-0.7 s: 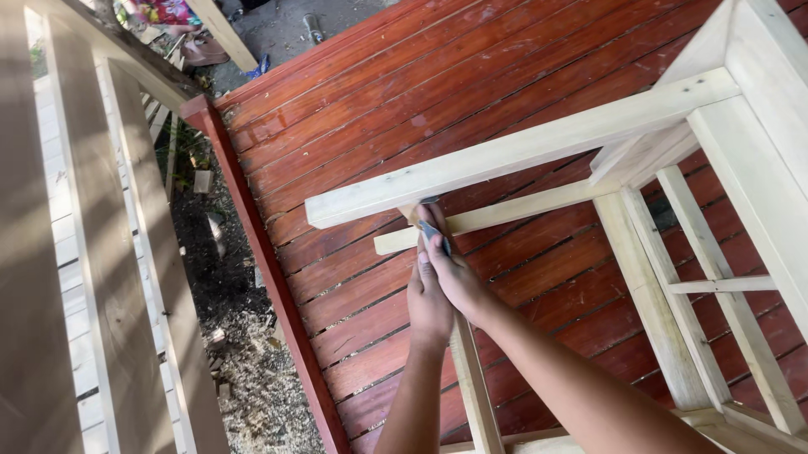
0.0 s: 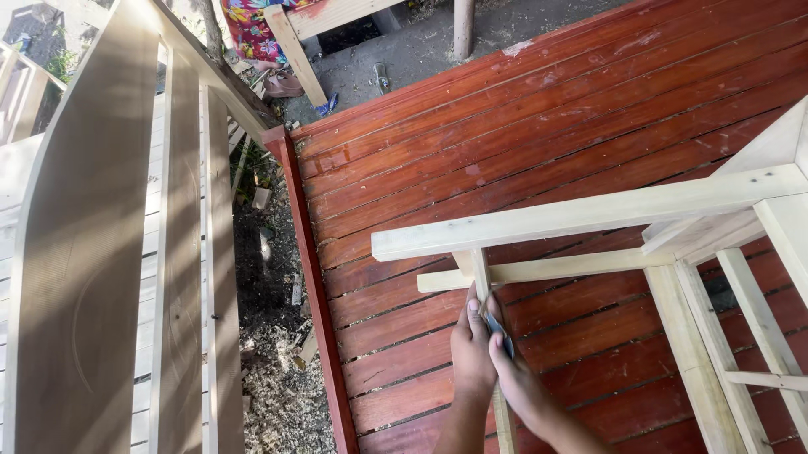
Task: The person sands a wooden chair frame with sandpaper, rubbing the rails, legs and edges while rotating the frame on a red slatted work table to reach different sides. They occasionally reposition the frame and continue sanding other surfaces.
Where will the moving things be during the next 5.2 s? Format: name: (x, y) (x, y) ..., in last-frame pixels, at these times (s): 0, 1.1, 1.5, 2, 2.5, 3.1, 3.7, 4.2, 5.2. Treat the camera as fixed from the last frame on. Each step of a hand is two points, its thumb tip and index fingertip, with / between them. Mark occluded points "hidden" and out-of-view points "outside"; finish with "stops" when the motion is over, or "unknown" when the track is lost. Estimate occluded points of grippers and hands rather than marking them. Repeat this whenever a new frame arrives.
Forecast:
pale wooden chair frame: (675, 340) (688, 381) (707, 387) (728, 396) (740, 419) (714, 410) (714, 410) (714, 410) (697, 361)
folded piece of sandpaper: (497, 329) (494, 300) (506, 441) (474, 372) (483, 371) (499, 380) (504, 342) (495, 330) (495, 445)
left hand: (473, 301)/(478, 283) (472, 289)/(483, 285) (465, 281)/(471, 274) (447, 310)/(452, 315) (464, 306)/(469, 315) (441, 308)/(450, 306) (446, 335)/(460, 342) (468, 343)/(457, 336) outside/(504, 426)
right hand: (495, 324)/(489, 293) (496, 304)/(482, 278) (496, 448)/(480, 392) (464, 378)/(464, 333) (474, 373)/(486, 329) (477, 396)/(508, 352) (484, 374)/(498, 321) (468, 347)/(473, 313) outside/(711, 419)

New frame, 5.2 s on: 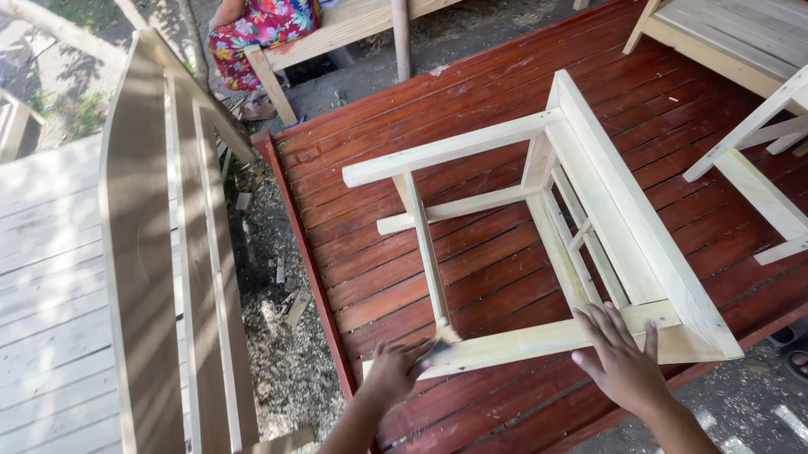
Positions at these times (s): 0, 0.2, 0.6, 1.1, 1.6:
pale wooden chair frame: (543, 246) (540, 245) (532, 239) stops
folded piece of sandpaper: (438, 342) (450, 316) (376, 325) (468, 300) (404, 331)
left hand: (437, 353)/(444, 330) (462, 336)/(456, 320) (406, 339)/(395, 315) (480, 325)/(479, 292) (434, 343)/(398, 330)
right hand: (568, 347)/(572, 299) (563, 348)/(559, 301) (574, 333)/(577, 284) (649, 322)/(658, 354) (625, 311)/(644, 354)

